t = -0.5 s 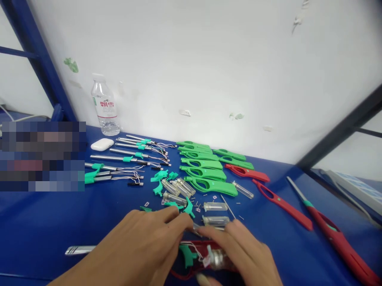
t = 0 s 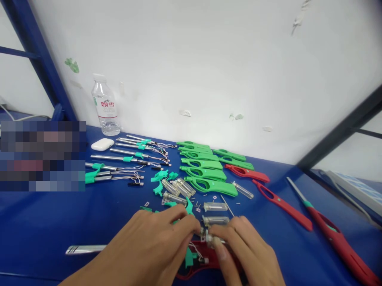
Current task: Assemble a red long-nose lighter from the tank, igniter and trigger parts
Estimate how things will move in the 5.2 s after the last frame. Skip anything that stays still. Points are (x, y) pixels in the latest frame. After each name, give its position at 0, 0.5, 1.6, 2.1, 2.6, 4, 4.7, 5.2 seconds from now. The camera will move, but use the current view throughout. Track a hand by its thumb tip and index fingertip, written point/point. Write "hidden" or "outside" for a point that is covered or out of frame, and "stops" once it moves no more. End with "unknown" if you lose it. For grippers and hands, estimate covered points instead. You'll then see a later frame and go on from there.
left hand: (178, 228)/(190, 238) (184, 230)/(192, 243) (196, 243)/(200, 231) (181, 230)/(188, 236) (161, 237)/(186, 243) (165, 234)/(185, 244) (178, 239)/(192, 230) (161, 238)/(187, 246)

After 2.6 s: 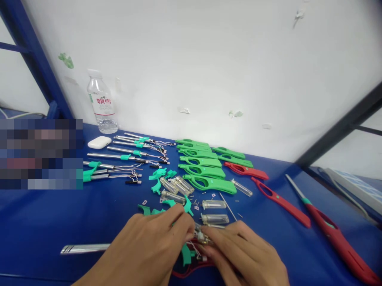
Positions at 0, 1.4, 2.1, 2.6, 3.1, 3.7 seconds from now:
left hand: (159, 235)/(184, 241) (163, 233)/(183, 242) (177, 237)/(191, 228) (159, 236)/(185, 244) unknown

